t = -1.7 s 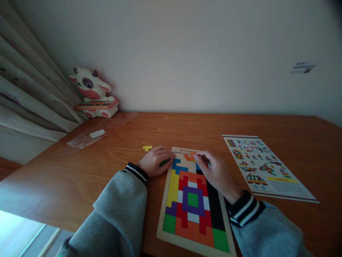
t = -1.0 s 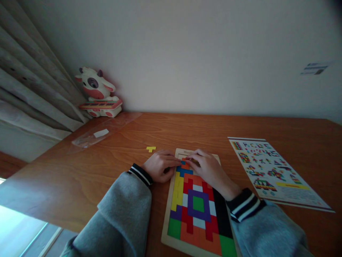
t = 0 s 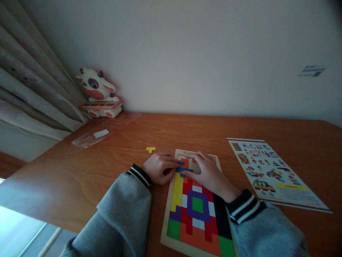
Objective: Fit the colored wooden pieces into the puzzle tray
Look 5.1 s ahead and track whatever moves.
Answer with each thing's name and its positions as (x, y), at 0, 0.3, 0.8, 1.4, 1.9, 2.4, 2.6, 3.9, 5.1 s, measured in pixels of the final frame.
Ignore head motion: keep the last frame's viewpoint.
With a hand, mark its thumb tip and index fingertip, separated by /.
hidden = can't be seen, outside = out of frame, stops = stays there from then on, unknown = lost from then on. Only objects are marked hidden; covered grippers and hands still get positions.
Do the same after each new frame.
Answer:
yellow wooden puzzle piece: hidden hidden hidden (199, 161) (196, 161) (197, 161) (198, 160) (209, 150) (212, 152)
blue wooden puzzle piece: hidden hidden hidden (169, 160) (167, 157) (169, 158) (167, 156) (179, 148) (181, 159)
left hand: (174, 170)/(183, 169) (174, 170)/(183, 168) (174, 169)/(183, 166) (162, 166)/(164, 156) (165, 165)/(167, 158) (172, 160)/(169, 154) (169, 158)/(168, 154) (178, 150)/(179, 141) (181, 154)/(183, 154)
right hand: (184, 172)/(186, 158) (183, 172)/(186, 159) (184, 167)/(186, 159) (192, 159)/(191, 158) (197, 156)/(195, 153) (198, 155)/(197, 152) (196, 161)/(196, 155) (211, 149)/(208, 147) (211, 150)/(207, 148)

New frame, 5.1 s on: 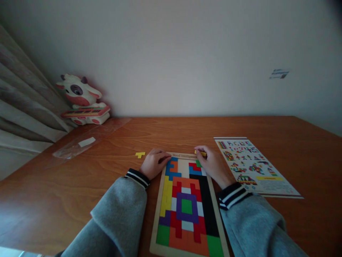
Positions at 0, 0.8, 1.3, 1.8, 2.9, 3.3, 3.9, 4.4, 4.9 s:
yellow wooden puzzle piece: (200, 153) (198, 153) (198, 154) (200, 156) (199, 156) (198, 153) (200, 152) (196, 151) (187, 160)
blue wooden puzzle piece: hidden (147, 166) (146, 159) (185, 153) (191, 162) stops
left hand: (171, 158)/(172, 157) (147, 169)/(152, 159) (144, 162)/(150, 158) (181, 154)/(183, 151) (187, 168)/(190, 168) (187, 168)/(191, 168) (182, 164)/(190, 160) (181, 185)/(191, 180) (177, 163)/(180, 153)
right hand: (198, 151)/(195, 149) (198, 152)/(195, 150) (196, 153)/(193, 150) (193, 152)/(189, 150) (195, 158)/(193, 154) (198, 154)/(197, 153) (203, 148)/(201, 150) (199, 147)/(198, 150) (190, 157)/(187, 150)

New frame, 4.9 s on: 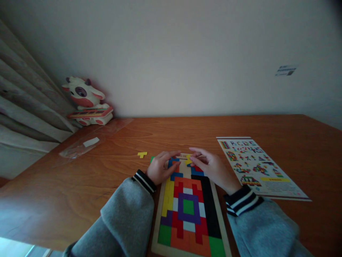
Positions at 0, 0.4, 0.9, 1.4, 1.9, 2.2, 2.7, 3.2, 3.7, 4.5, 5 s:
yellow wooden puzzle piece: (189, 160) (187, 171) (184, 157) (181, 161) (185, 158) (187, 158) (186, 163) (180, 158) (184, 161) (179, 164) (183, 166)
left hand: (178, 163)/(181, 153) (182, 167)/(185, 163) (181, 166)/(183, 156) (179, 160)/(181, 154) (181, 162)/(183, 159) (182, 164)/(183, 158) (182, 164)/(183, 155) (178, 157)/(178, 154) (181, 161)/(181, 160) (181, 165)/(184, 163) (178, 162)/(184, 158)
right hand: (192, 157)/(189, 150) (185, 165)/(182, 164) (189, 158)/(186, 153) (185, 167)/(182, 160) (189, 161)/(186, 159) (190, 161)/(187, 153) (188, 163)/(185, 161) (188, 164)/(188, 158) (188, 163)/(185, 158) (185, 168)/(182, 163) (187, 167)/(184, 161)

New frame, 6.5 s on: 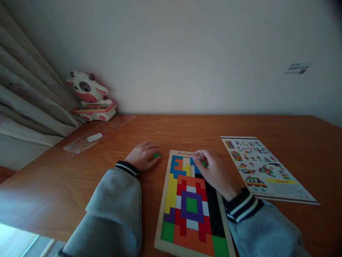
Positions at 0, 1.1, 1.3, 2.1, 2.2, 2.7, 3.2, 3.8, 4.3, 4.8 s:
yellow T-shaped wooden piece: hidden (182, 153) (186, 159) (186, 159) (186, 160) (186, 161) stops
green square wooden piece: (157, 156) (157, 156) (157, 156) (157, 156) (157, 156) (157, 156) (157, 156) (161, 154) (174, 154) (190, 154)
left hand: (160, 158)/(162, 154) (182, 160)/(181, 157) (188, 165)/(189, 163) (184, 170)/(188, 166) (184, 170)/(188, 166) (188, 184)/(189, 166) (161, 159)/(161, 154) (158, 156)/(161, 153) (170, 159)/(172, 157) (184, 157)/(186, 155)
right hand: (195, 157)/(194, 155) (192, 157)/(189, 155) (191, 158)/(187, 155) (189, 165)/(184, 163) (190, 163)/(185, 162) (190, 162)/(187, 158) (185, 197)/(181, 157) (214, 144)/(209, 142) (197, 160)/(198, 154) (192, 162)/(190, 157)

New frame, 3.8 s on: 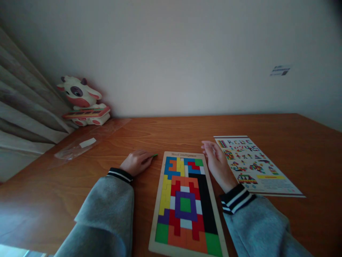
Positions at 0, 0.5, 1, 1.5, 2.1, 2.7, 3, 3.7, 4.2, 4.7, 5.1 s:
blue wooden puzzle piece: (188, 161) (188, 161) (189, 160) (189, 152) (181, 150) (179, 150) (180, 151) (175, 146) (176, 149) (172, 145) (172, 144)
green square wooden piece: (155, 156) (168, 156) (182, 156) (182, 155) (185, 156) (182, 155) (185, 158) (181, 152) (181, 155) (177, 150) (177, 150)
red wooden puzzle piece: (193, 166) (193, 166) (193, 166) (193, 166) (193, 166) (193, 162) (193, 160) (181, 161) (180, 163) (178, 159) (177, 159)
blue wooden puzzle piece: (193, 171) (193, 171) (193, 171) (193, 171) (193, 171) (193, 171) (193, 171) (190, 167) (191, 166) (199, 150) (189, 157)
left hand: (152, 158)/(155, 156) (165, 161)/(166, 159) (178, 158)/(180, 157) (178, 159)/(180, 156) (182, 158)/(182, 157) (180, 157)/(181, 157) (182, 161)/(185, 159) (179, 155)/(180, 154) (180, 157)/(181, 156) (177, 152)/(177, 152) (176, 151)/(177, 151)
right hand: (206, 144)/(202, 143) (191, 161)/(191, 155) (186, 163)/(184, 158) (191, 151)/(188, 154) (191, 158)/(188, 157) (190, 163)/(193, 161) (187, 163)/(190, 158) (187, 169)/(188, 163) (188, 169)/(189, 166) (196, 152)/(197, 149) (192, 160)/(187, 157)

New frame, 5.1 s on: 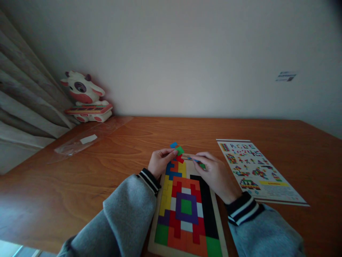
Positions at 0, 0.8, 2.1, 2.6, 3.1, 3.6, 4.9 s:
blue wooden puzzle piece: (174, 145) (175, 146) (184, 154) stops
green square wooden piece: (180, 151) (181, 152) (189, 162) (196, 163) stops
red wooden puzzle piece: (180, 160) (179, 160) (183, 170) stops
blue wooden puzzle piece: (192, 159) (188, 165) stops
left hand: (179, 152)/(179, 152) (180, 153)/(180, 153) (186, 166)/(187, 163) (185, 164)/(185, 161) stops
right hand: (195, 162)/(189, 159) (193, 168)/(191, 166) (192, 165)/(189, 163) (199, 160)/(198, 163) (199, 160)/(198, 162) (195, 162)/(196, 158) (197, 164)/(200, 157)

